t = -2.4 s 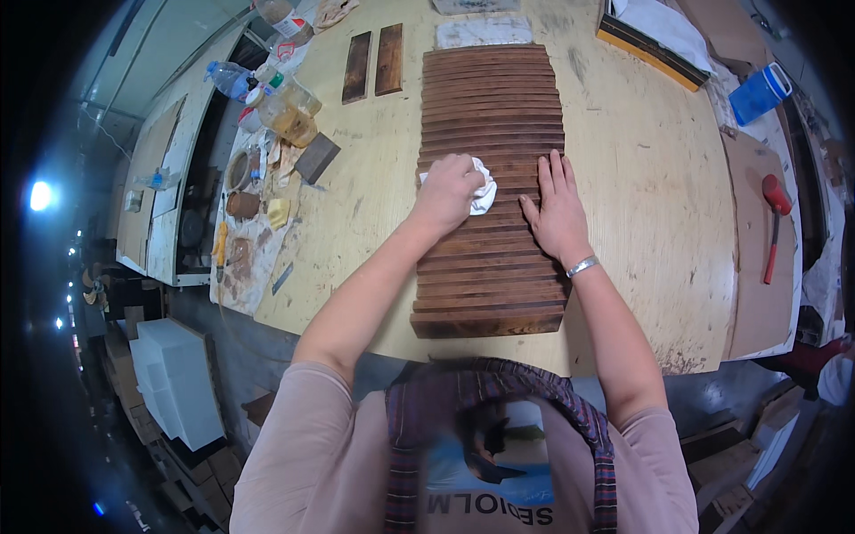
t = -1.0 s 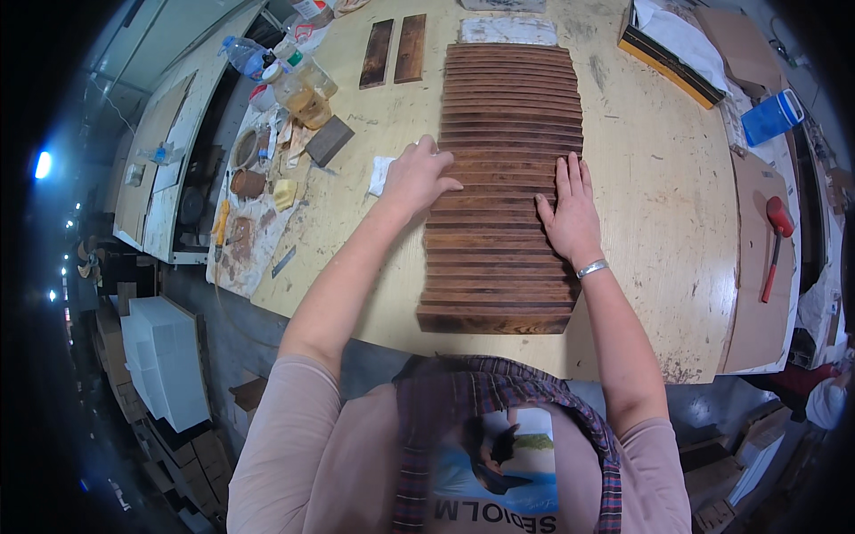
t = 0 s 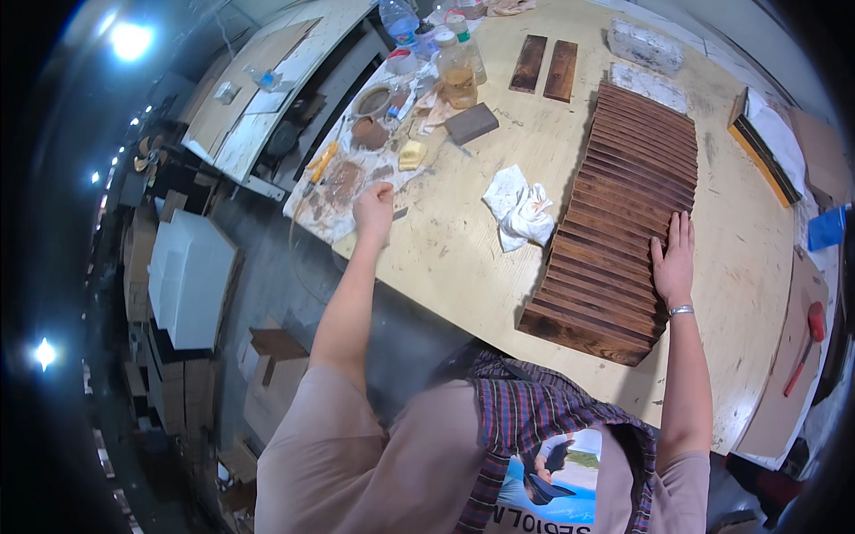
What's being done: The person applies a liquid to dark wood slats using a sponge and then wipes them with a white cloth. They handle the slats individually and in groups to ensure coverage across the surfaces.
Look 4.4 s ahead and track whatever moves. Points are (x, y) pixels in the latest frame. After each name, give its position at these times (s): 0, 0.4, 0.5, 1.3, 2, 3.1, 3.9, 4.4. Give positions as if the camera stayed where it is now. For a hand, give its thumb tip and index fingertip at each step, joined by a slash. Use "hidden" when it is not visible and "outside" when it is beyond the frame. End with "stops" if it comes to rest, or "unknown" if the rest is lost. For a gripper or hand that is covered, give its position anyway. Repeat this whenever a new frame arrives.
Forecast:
yellow sponge: (412, 155) (434, 145) (495, 152) (579, 190) (585, 221) (674, 301) (512, 196) (391, 180)
left hand: (392, 191)/(393, 187) (449, 158)/(436, 135) (496, 171)/(492, 140) (553, 191)/(577, 179) (551, 226)/(575, 203) (638, 291)/(662, 285) (496, 208)/(495, 179) (449, 201)/(441, 172)
right hand: (657, 240)/(679, 213) (661, 245)/(683, 218) (661, 246)/(682, 219) (651, 240)/(675, 214) (664, 280)/(708, 259) (607, 339)/(660, 311) (623, 347)/(665, 321) (628, 354)/(665, 328)

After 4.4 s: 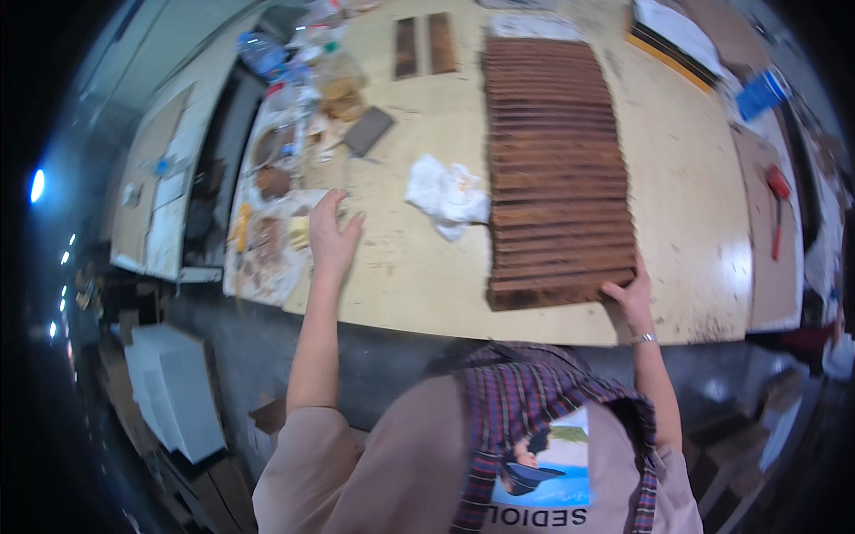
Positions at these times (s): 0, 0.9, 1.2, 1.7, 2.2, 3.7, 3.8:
white cloth: (448, 195) (546, 233) (554, 226) (604, 184) hidden (421, 201) (408, 188)
left hand: (365, 216)/(347, 192) (521, 275)/(562, 250) (520, 265)/(569, 243) (578, 183)/(603, 176) (497, 167)/(521, 156) (414, 215)/(429, 191) (399, 197)/(405, 173)
right hand: (603, 287)/(628, 248) (572, 281)/(615, 236) (573, 277)/(615, 236) (566, 260)/(604, 220) (556, 261)/(593, 219) (581, 209)/(614, 172) (591, 193)/(622, 162)

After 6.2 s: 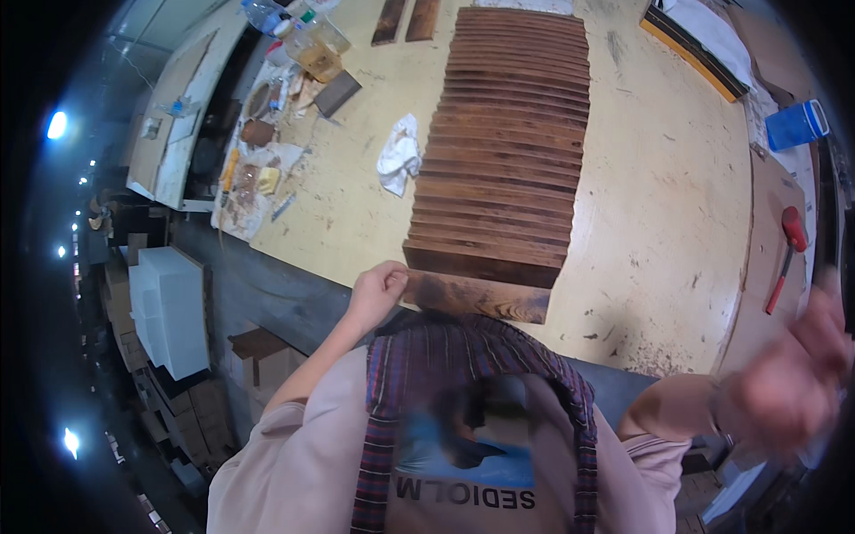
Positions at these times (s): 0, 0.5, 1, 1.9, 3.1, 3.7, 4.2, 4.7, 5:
white cloth: (399, 154) (399, 154) (403, 144) (531, 237) (512, 239) (429, 231) (350, 234) stops
yellow sponge: (269, 179) (269, 179) (269, 179) (269, 179) (269, 179) (269, 179) (269, 179) (278, 166) (456, 225)
dark wood slat: (477, 296) (476, 301) (477, 284) (465, 276) stops
left hand: (399, 277)/(400, 273) (407, 285)/(396, 275) (395, 167)/(394, 138) (490, 262)/(519, 255) (487, 265)/(517, 249) (422, 249)/(445, 237) (352, 220)/(347, 194) (296, 174)/(280, 163) (442, 235)/(453, 202)

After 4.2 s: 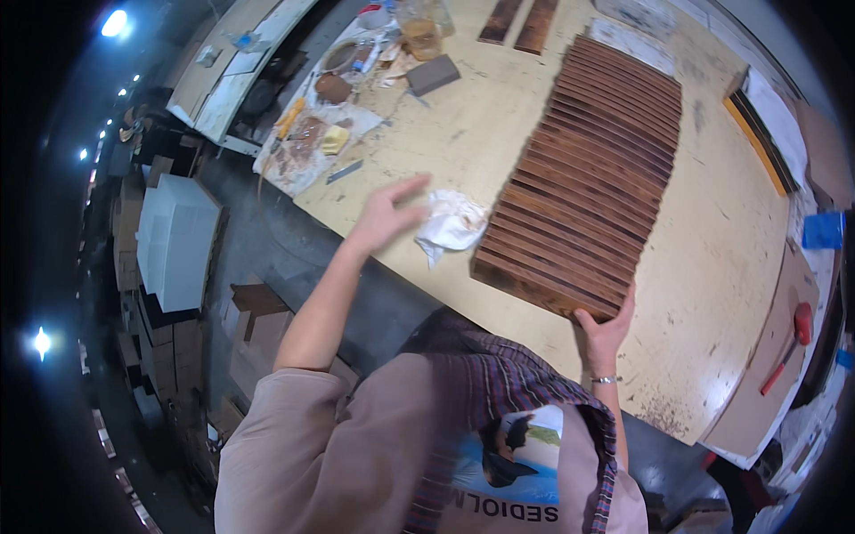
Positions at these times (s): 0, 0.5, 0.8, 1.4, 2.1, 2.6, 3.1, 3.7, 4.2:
yellow sponge: (334, 139) (348, 127) (542, 245) (458, 214) (449, 225) (506, 255) (512, 184) (374, 133) (353, 136)
left hand: (420, 207)/(420, 179) (364, 141)/(350, 125) (516, 249)/(540, 221) (461, 225)/(457, 200) (450, 234)/(467, 209) (477, 252)/(503, 232) (504, 196)/(523, 174) (380, 145)/(372, 121) (417, 228)/(426, 197)

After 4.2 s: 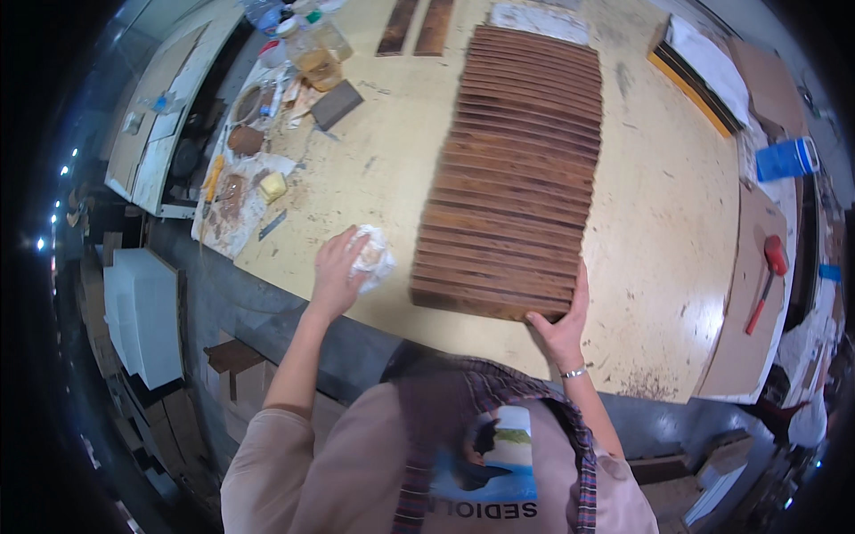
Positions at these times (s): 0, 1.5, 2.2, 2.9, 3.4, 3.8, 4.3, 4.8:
white cloth: (370, 256) (426, 214) (483, 126) (517, 92) (386, 112) (386, 112) (399, 116) (550, 82)
bunch of dark wood slats: (533, 68) (533, 68) (533, 68) (533, 68) (526, 78) (530, 90) (530, 72) (530, 72)
left hand: (354, 264)/(355, 232) (404, 224)/(429, 211) (440, 146)/(466, 135) (483, 89)/(498, 79) (476, 54)/(458, 41) (481, 65)/(462, 50) (422, 100)/(420, 73) (523, 86)/(540, 74)
right hand: (527, 315)/(581, 264) (522, 306)/(568, 249) (564, 177)/(591, 152) (574, 101)/(599, 80) (588, 67)/(589, 63) (588, 88)/(591, 83) (576, 76)/(599, 62) (547, 88)/(565, 59)

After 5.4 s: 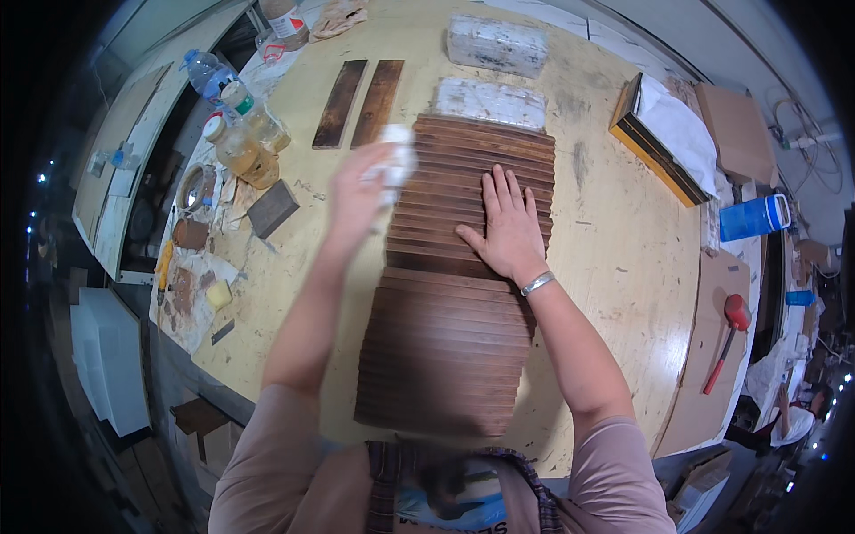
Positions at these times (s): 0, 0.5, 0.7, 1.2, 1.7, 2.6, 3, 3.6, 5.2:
white cloth: (394, 162) (450, 196) (361, 199) (350, 173) (415, 182) (348, 264) stops
yellow sponge: (218, 294) (218, 294) (218, 294) (218, 294) (218, 294) (281, 220) (466, 163) (384, 159) (380, 166)
left hand: (385, 179)/(394, 157) (410, 201)/(420, 188) (368, 187)/(377, 177) (342, 176)/(348, 163) (403, 203)/(428, 186) (288, 237)/(273, 205) (449, 173)/(466, 150) (384, 163)/(395, 145) (385, 180)/(397, 154)
right hand: (462, 228)/(493, 175) (461, 225)/(491, 173) (464, 224)/(495, 172) (464, 219)/(493, 170) (501, 188)/(531, 153) stops

